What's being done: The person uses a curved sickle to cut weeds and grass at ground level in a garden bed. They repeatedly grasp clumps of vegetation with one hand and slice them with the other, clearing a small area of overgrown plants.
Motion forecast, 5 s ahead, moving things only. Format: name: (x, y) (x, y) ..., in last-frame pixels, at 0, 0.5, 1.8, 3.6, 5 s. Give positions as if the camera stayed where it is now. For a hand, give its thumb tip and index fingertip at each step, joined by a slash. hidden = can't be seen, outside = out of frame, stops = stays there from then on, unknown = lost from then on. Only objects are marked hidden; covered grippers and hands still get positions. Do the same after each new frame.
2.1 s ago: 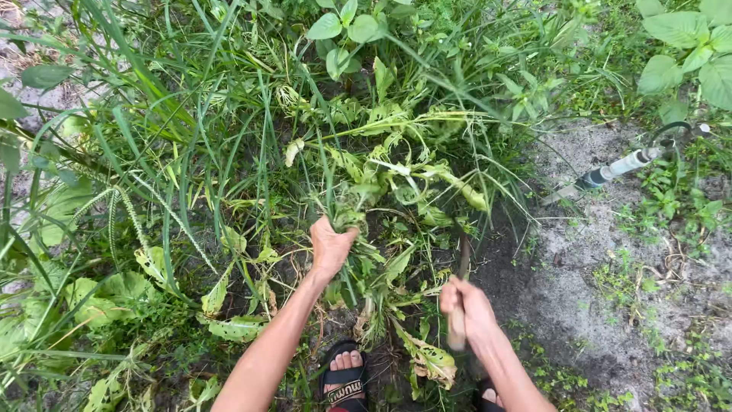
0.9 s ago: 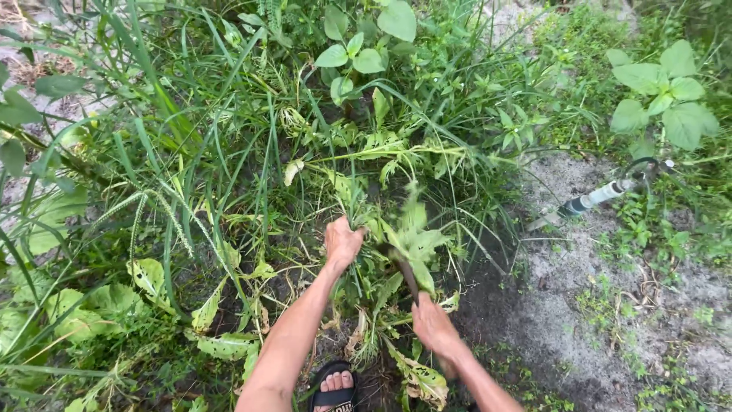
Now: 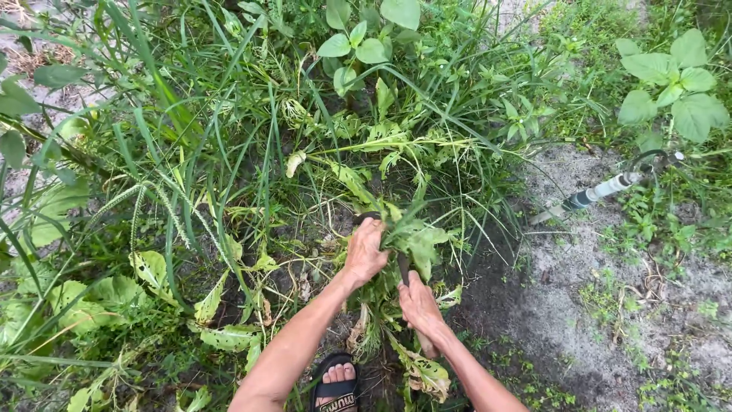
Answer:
curved sickle with wooden handle: (405, 272) (409, 287) (396, 257) (394, 304) (412, 335)
bunch of grass and leafy weeds: (391, 231) (371, 225) (370, 211) (350, 208) (330, 202)
left hand: (393, 240)/(397, 229) (379, 238)/(379, 240) (379, 219)/(370, 210) (360, 212)/(353, 211) (349, 204)/(338, 199)
right hand: (399, 282)/(400, 284) (418, 306)/(418, 317) (398, 264)/(395, 265) (398, 312)/(397, 314) (409, 351)/(408, 353)

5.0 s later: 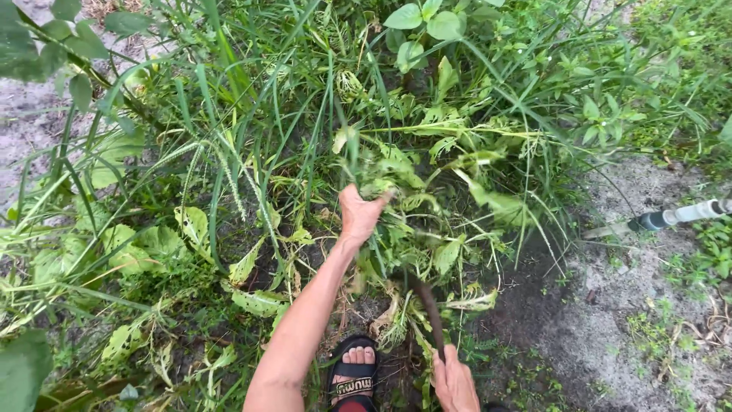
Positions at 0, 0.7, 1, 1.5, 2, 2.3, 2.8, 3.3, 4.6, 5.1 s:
curved sickle with wooden handle: (438, 338) (371, 297) (395, 259) (340, 295) (391, 206) (362, 206) (359, 236) (323, 273) (320, 159) (386, 146)
bunch of grass and leafy weeds: (375, 189) (274, 205) (247, 197) (263, 225) (337, 204) (317, 208) (301, 223) (271, 234) (255, 150) (251, 148)
left hand: (395, 195)/(384, 186) (281, 192)/(266, 197) (269, 193)/(259, 200) (263, 224)/(259, 219) (368, 224)/(349, 202) (347, 232)/(330, 207) (319, 229)/(312, 221) (285, 228)/(247, 228) (285, 150)/(248, 142) (266, 151)/(231, 156)
right hand: (433, 354)/(431, 356) (371, 309)/(367, 317) (384, 276)/(377, 280) (336, 312)/(340, 284) (363, 236)/(371, 223) (332, 237)/(354, 219) (346, 255)/(346, 242) (321, 293)/(325, 261) (334, 199)/(332, 162) (392, 183)/(391, 153)

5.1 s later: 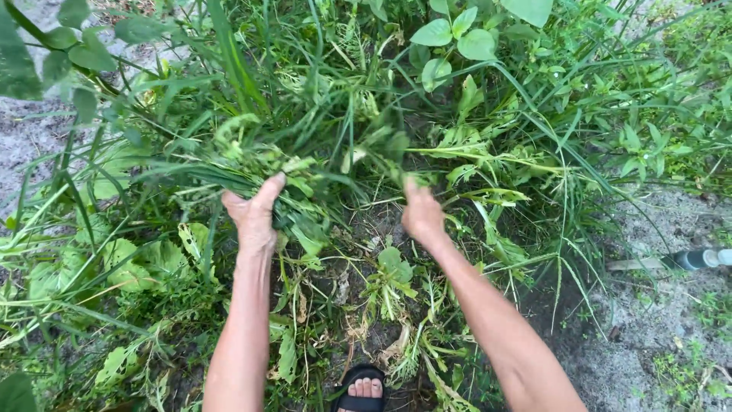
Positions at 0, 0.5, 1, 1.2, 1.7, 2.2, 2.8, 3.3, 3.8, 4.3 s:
curved sickle with wooden handle: (403, 172) (399, 171) (415, 128) (434, 231) (472, 343) (545, 378) (484, 377) (472, 300) (497, 373) (539, 354)
bunch of grass and leafy weeds: (263, 177) (214, 130) (216, 141) (260, 163) (332, 261) (434, 317) (440, 274) (462, 256) (451, 267) (488, 262)
left hand: (278, 182)/(243, 185) (236, 104)/(184, 121) (233, 121)/(194, 121) (275, 147)/(227, 161) (363, 260)/(335, 248) (456, 339)/(450, 307) (454, 291)/(451, 274) (470, 260)/(470, 244) (462, 270)/(450, 262) (506, 282)/(494, 265)
right hand: (409, 211)/(409, 179) (409, 213)/(402, 172) (424, 162)/(418, 132) (438, 264)/(440, 239) (457, 368)/(457, 357) (520, 393)/(519, 388) (479, 409)/(475, 392) (463, 306)/(465, 304) (489, 411)/(491, 411) (516, 394)/(515, 385)

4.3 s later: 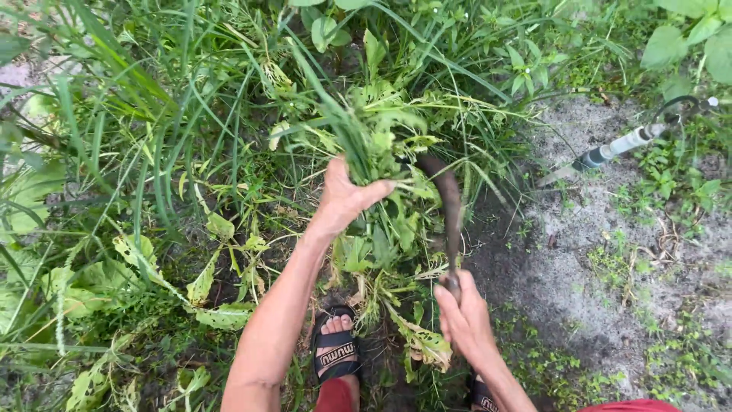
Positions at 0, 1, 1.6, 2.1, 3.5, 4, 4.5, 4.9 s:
curved sickle with wooden handle: (453, 252) (351, 277) (306, 300) (278, 319) (404, 267) (403, 301) (428, 280) (375, 281)
bunch of grass and leafy weeds: (372, 172) (309, 225) (188, 351) outside hidden hidden hidden hidden
left hand: (389, 185)/(380, 174) (312, 240)/(300, 221) (206, 366)/(170, 339) outside outside (319, 265)/(320, 263) (348, 263)/(320, 215) (328, 240)/(332, 245)
right hand: (437, 289)/(439, 283) (355, 305)/(357, 300) (313, 315)/(316, 303) (312, 342)/(304, 321) (402, 304)/(399, 294) (408, 342)/(406, 333) (422, 318)/(422, 307) (390, 314)/(393, 312)

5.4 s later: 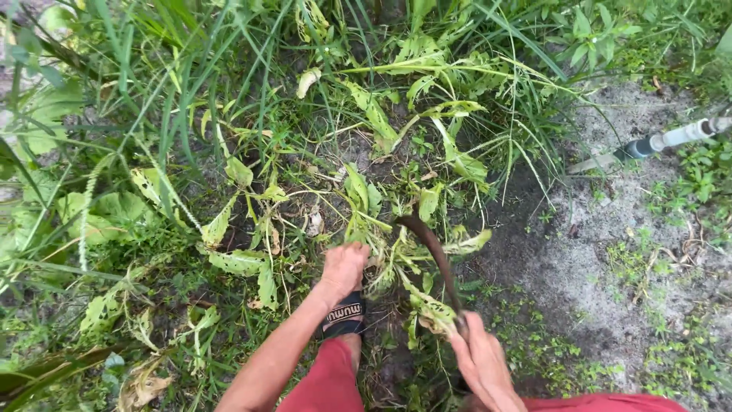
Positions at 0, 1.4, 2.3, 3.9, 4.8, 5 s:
curved sickle with wooden handle: (452, 292) (397, 167) (318, 202) (311, 245) (217, 230) (258, 275)
left hand: (351, 260)/(358, 257) (303, 137)/(304, 140) (285, 223)/(287, 216) (174, 245)/(166, 238) (149, 235)/(143, 238) (147, 221)/(149, 229)
right hand: (452, 329)/(451, 323) (393, 195)/(390, 198) (333, 229)/(336, 224) (323, 272)/(328, 274) (241, 246)/(250, 232) (281, 298)/(287, 298)

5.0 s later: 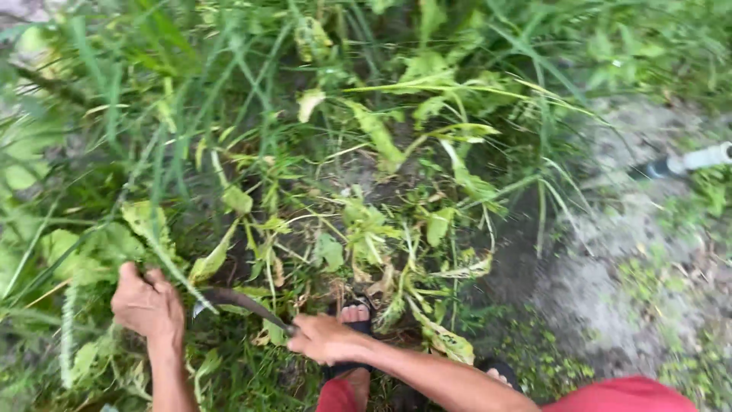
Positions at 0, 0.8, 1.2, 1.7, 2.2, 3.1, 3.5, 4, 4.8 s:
curved sickle with wooden handle: (269, 316) (524, 305) (537, 310) (551, 303) (484, 234) (464, 256) (531, 264) (419, 255) (410, 264)
feathery green weed clump: hidden (472, 295) (472, 295) (473, 287) (453, 278) (453, 303) (466, 307) (398, 179) (181, 383)
left hand: (147, 264)/(150, 272) (470, 223)/(465, 233) (459, 243)/(467, 241) (469, 197)/(482, 189) (438, 231)/(438, 234) (413, 278)/(405, 280) (400, 284)/(383, 287) (357, 238)/(354, 250) outside
right hand: (294, 340)/(300, 338) (518, 327)/(511, 330) (523, 336)/(519, 334) (533, 322)/(528, 322) (489, 265)/(490, 260) (470, 288)/(471, 281) (512, 291)/(512, 285) (429, 290)/(430, 280) (414, 298)/(418, 288)

